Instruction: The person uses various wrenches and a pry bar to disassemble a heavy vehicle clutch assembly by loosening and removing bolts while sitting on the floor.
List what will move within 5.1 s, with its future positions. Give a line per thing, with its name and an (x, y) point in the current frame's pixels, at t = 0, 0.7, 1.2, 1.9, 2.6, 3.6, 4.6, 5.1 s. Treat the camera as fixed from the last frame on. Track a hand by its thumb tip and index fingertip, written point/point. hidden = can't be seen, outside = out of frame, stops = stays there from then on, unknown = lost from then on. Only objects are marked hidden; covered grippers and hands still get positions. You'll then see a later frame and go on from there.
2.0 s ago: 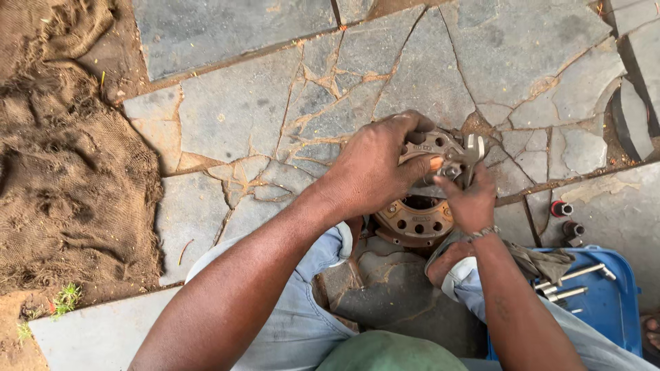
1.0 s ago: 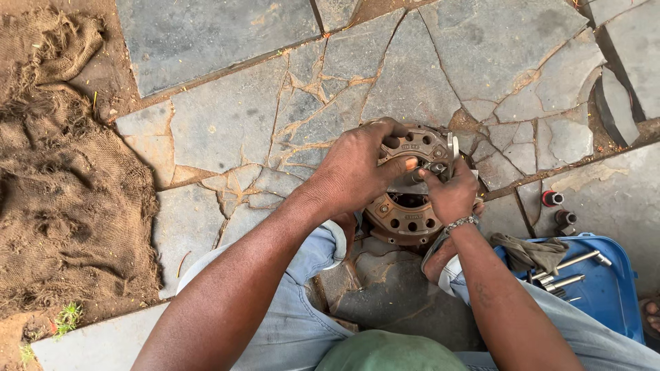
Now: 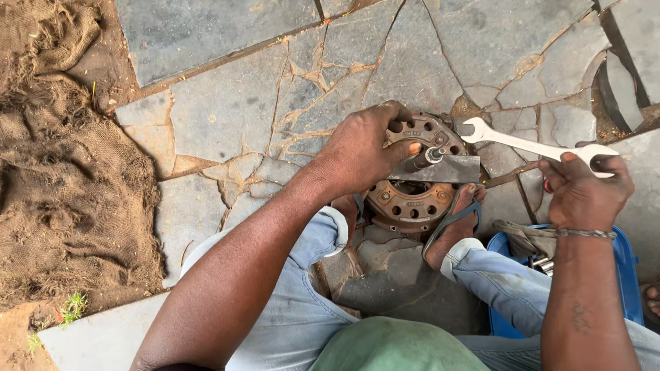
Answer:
large silver open-end wrench: (538, 147) (494, 165) (408, 204) (486, 178) (416, 213) (488, 163) (432, 235) (492, 176)
left hand: (415, 151)/(404, 122) (417, 153)/(405, 118) (428, 147)/(417, 107) (417, 152)/(406, 113) (431, 158)/(426, 104) (442, 242)/(423, 224) (447, 200)/(442, 207) (472, 164)/(483, 172)
right hand: (565, 157)/(585, 156) (533, 174)/(544, 171) (406, 177)/(400, 184) (479, 179)/(488, 193) (427, 192)/(415, 196) (472, 174)/(476, 162) (429, 263)/(430, 270) (514, 178)/(515, 176)

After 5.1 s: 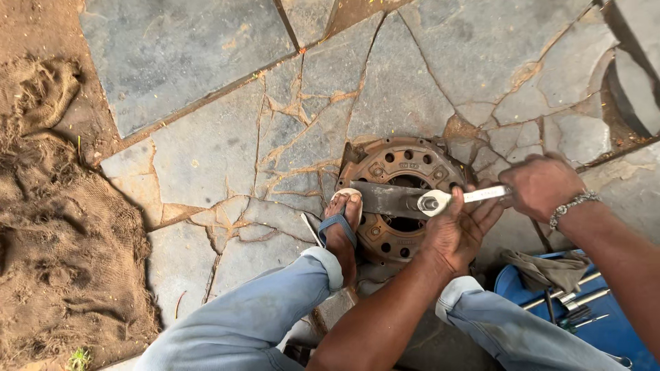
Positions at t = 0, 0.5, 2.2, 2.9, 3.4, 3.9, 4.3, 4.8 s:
large silver open-end wrench: (485, 195) (414, 262) (419, 272) (498, 217) (463, 263) (469, 279) (506, 220) (503, 227)
left hand: (457, 188)/(471, 195) (456, 241)/(455, 246) (450, 232)/(442, 244) (477, 198)/(486, 212) (483, 235)/(478, 240) (488, 247)/(483, 260) (486, 202)/(495, 221) (471, 240)/(437, 208)
right hand: (512, 193)/(514, 189) (425, 294)/(434, 286) (405, 309)/(404, 289) (528, 229)/(530, 221) (465, 278)/(474, 273) (458, 297)/(465, 303) (531, 234)/(539, 222) (528, 242)/(534, 227)

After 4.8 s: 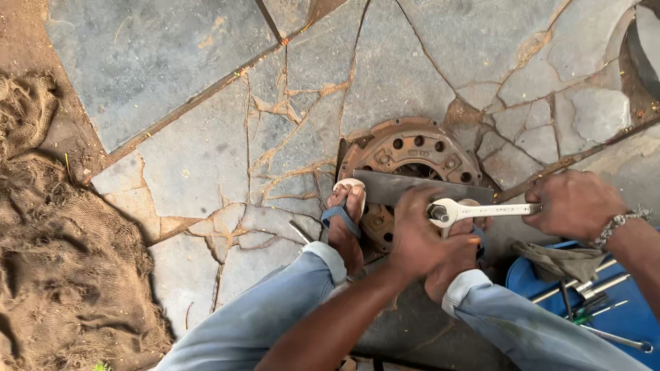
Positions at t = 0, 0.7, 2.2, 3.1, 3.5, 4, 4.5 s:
large silver open-end wrench: (500, 210) (461, 249) (490, 172) (501, 273) (501, 173) (477, 152) (516, 220)
left hand: (461, 230)/(425, 198) (408, 215)/(411, 165) (394, 208)/(375, 142) (404, 212)/(382, 134) stops
right hand: (525, 226)/(533, 209) (461, 253)/(465, 263) (494, 201)/(522, 171) (501, 269)/(507, 280) (495, 191)/(530, 170) (471, 196)/(493, 167) (521, 237)/(554, 215)

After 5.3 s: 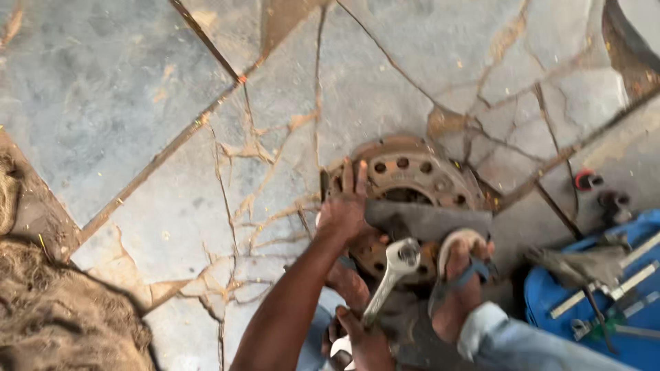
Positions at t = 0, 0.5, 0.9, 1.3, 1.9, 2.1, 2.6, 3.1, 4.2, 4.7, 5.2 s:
large silver open-end wrench: (376, 301) (468, 312) (498, 225) (482, 216) (489, 282) (495, 292) (403, 300) outside (626, 362) (588, 332) outside
long flat screwdriver: (286, 269) (286, 269) (286, 269) (286, 269) (286, 269) (286, 269) hidden hidden hidden hidden (322, 250)
left hand: (376, 226)/(360, 158) (384, 235)/(360, 155) (383, 237)/(361, 156) (382, 237)/(363, 157) (385, 235)/(375, 165) (386, 237)/(368, 156) (391, 231)/(373, 166) (364, 226)/(352, 203) (330, 229)/(350, 211) (396, 163)/(395, 163) (357, 261)/(340, 260)
right hand: (348, 316)/(345, 329) (469, 331)/(472, 331) (505, 235)/(527, 216) (484, 230)/(494, 196) (502, 312)/(524, 312) (504, 325)/(530, 347) (369, 316)/(367, 322) outside/(533, 336) (572, 319)/(589, 305) (563, 318)/(578, 307) (509, 324)/(518, 317)

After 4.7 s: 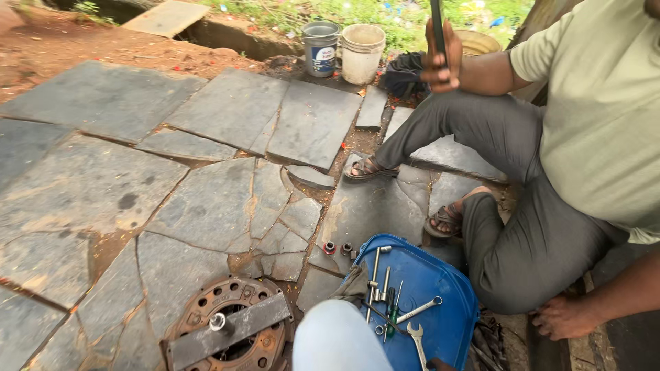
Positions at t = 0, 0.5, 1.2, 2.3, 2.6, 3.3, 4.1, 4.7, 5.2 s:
large silver open-end wrench: (420, 348) (427, 349) (439, 351) (439, 351) (439, 351) (439, 351) (439, 351) (439, 351) hidden
sliding T-handle socket wrench: (373, 280) (373, 280) (373, 280) (373, 280) (373, 280) (401, 289) (426, 264) (393, 262) (306, 343)
long flat screwdriver: hidden outside (203, 313) (437, 319) stops
dirty grey-green rag: (353, 284) (353, 284) (378, 282) (377, 294) (409, 369) outside outside hidden hidden
steel socket extension bar: (386, 283) (386, 283) (386, 283) (386, 283) (386, 283) hidden hidden hidden (253, 361)
left hand: (246, 309)/(253, 313) outside (260, 337)/(259, 333) outside outside outside outside outside outside/(256, 347)
right hand: (431, 360)/(438, 346) outside (386, 299)/(384, 292) (374, 319)/(372, 304) (407, 356)/(402, 344) (394, 306)/(408, 296) (421, 274)/(430, 268) (387, 274)/(396, 275) (285, 370)/(288, 350)

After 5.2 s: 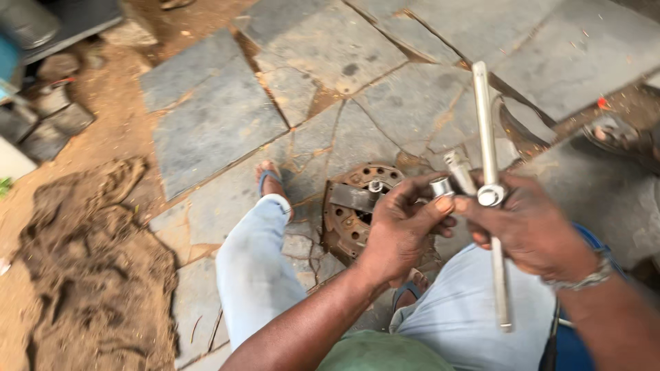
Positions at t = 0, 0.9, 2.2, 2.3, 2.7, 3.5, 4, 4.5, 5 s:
rusty clutch assembly with flat bar: (363, 206) (363, 206) (363, 206) (363, 206) (363, 206) (410, 213) stops
sliding T-handle socket wrench: (492, 196) (397, 238) (412, 185) (405, 191) (389, 187) (431, 187) (431, 184) stops
steel socket extension bar: (461, 173) (385, 222) (382, 185) (380, 190) (382, 191) (434, 218) stops
left hand: (444, 202)/(445, 180) (403, 191)/(404, 211) (394, 192)/(394, 187) (394, 192)/(392, 191) (404, 183)/(395, 201) (405, 197)/(414, 221) (402, 202)/(425, 217) (407, 206)/(424, 219) (403, 203)/(420, 215)
right hand: (458, 207)/(461, 201) (414, 245)/(422, 227) (468, 192)/(459, 194) (459, 199)/(444, 199) (438, 202)/(434, 219) (449, 230)/(458, 239) (448, 234)/(456, 243) stops

